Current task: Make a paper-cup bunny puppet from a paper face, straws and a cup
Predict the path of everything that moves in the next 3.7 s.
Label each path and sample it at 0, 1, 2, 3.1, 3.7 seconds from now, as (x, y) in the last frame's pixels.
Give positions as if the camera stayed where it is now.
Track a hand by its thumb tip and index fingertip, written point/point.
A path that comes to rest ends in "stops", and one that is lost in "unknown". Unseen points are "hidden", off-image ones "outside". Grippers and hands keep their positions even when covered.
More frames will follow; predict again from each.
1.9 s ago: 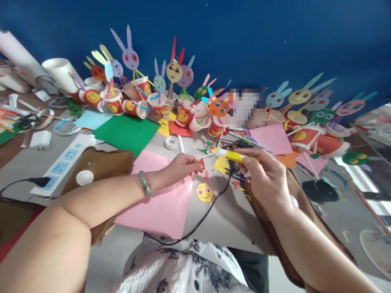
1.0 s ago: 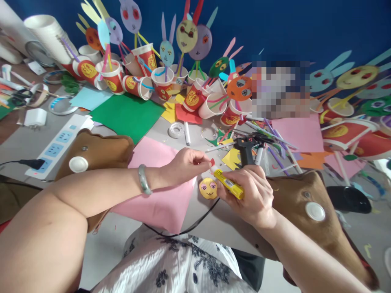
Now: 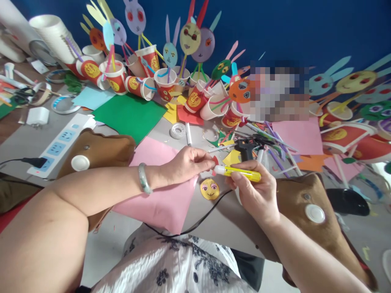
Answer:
yellow glue stick: (238, 173) (243, 164) (238, 158) (202, 152) (202, 152)
small red paper strip: (215, 160) (200, 167) hidden hidden hidden
left hand: (220, 163)/(216, 170) (209, 170)/(204, 175) (205, 163)/(203, 166) (211, 145)/(206, 154) (210, 147)/(206, 154)
right hand: (231, 172)/(232, 168) (245, 168)/(237, 162) (244, 153)/(231, 158) (237, 150)/(232, 151) (225, 147)/(225, 147)

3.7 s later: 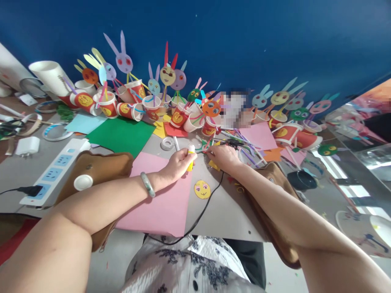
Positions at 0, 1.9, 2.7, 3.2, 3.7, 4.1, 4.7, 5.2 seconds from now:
yellow glue stick: (191, 158) (195, 161) (197, 162) (206, 171) (203, 163) (205, 167) (199, 162) (197, 159)
black-handled scissors: hidden hidden (255, 146) (219, 168) (214, 158) (220, 164) (226, 159) (226, 170)
left hand: (196, 153)/(194, 159) (201, 161)/(197, 166) (206, 161)/(198, 167) (214, 177)/(206, 178) (213, 167)/(203, 170) (211, 173)/(208, 172) (207, 167)/(201, 164) (204, 163)/(198, 162)

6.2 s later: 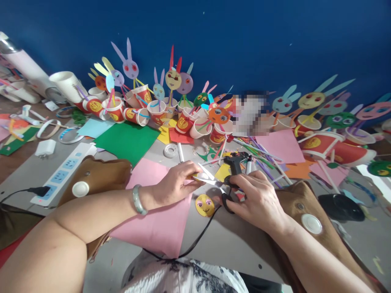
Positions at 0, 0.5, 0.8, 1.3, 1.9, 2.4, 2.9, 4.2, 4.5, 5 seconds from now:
black-handled scissors: (219, 186) (220, 186) (220, 187) (221, 186) (232, 182) (221, 184) stops
right hand: (226, 192)/(230, 188) (228, 192)/(233, 192) (227, 191)/(238, 196) (232, 188)/(240, 196) (226, 183)/(239, 188) (225, 187)/(233, 189) (229, 186)/(235, 193) (224, 189)/(233, 189) (228, 187)/(237, 193) (228, 188)/(240, 197)

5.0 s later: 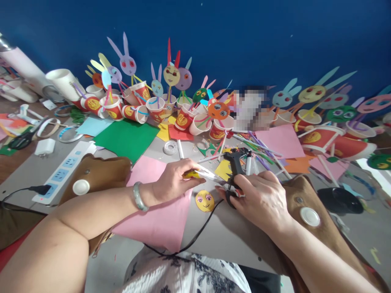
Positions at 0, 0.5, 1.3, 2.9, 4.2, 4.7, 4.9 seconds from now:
yellow glue stick: (193, 173) (194, 171) (193, 176) (187, 156) (274, 150) (248, 162) (245, 162)
black-handled scissors: (219, 181) (219, 182) (215, 191) hidden hidden (309, 174) (309, 174)
left hand: (204, 180)/(201, 174) (206, 177)/(199, 173) (206, 187)/(192, 184) (192, 161)/(188, 164) (199, 183)/(204, 184) (201, 224)/(205, 205) (198, 229)/(204, 206)
right hand: (228, 184)/(240, 192) (231, 184)/(238, 194) (232, 192)/(231, 190) unknown

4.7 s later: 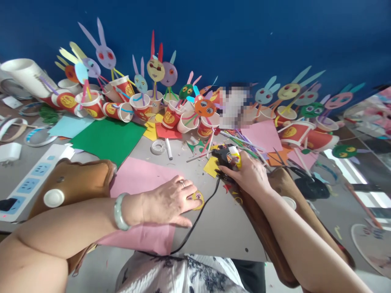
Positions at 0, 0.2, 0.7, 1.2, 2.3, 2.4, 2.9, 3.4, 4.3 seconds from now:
yellow glue stick: (235, 157) (232, 157) (240, 156) (241, 153) (205, 150) (205, 150) (226, 183) (209, 219) (216, 174)
left hand: (192, 223)/(195, 204) (189, 228)/(194, 204) (187, 228)/(189, 205) (186, 225)/(186, 205) (186, 222)/(185, 205) (187, 223)/(185, 205) (195, 189)/(194, 191) (199, 181)/(193, 184) (190, 174)/(191, 177)
right hand: (220, 164)/(235, 162) (219, 165)/(232, 162) (228, 163)/(237, 161) (230, 161)/(239, 160) (202, 153)/(205, 152) (204, 153)/(205, 152) (205, 174)/(213, 179) (197, 192)/(204, 205) (202, 184)/(214, 174)

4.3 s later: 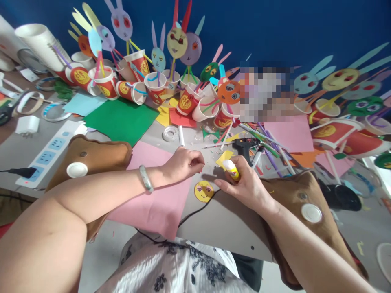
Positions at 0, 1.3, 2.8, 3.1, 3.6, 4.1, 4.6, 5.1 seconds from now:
yellow glue stick: (231, 169) (214, 180) (208, 179) (210, 180) (208, 178) (215, 178) (217, 181) (209, 178)
left hand: (201, 166)/(203, 169) (196, 162)/(194, 168) stops
right hand: (214, 178)/(229, 169) (210, 181)/(209, 175) (204, 180)/(203, 175) (206, 181)/(205, 177) (204, 179)/(202, 174) (208, 179)/(207, 175) (210, 180)/(210, 178) (204, 180)/(203, 175)

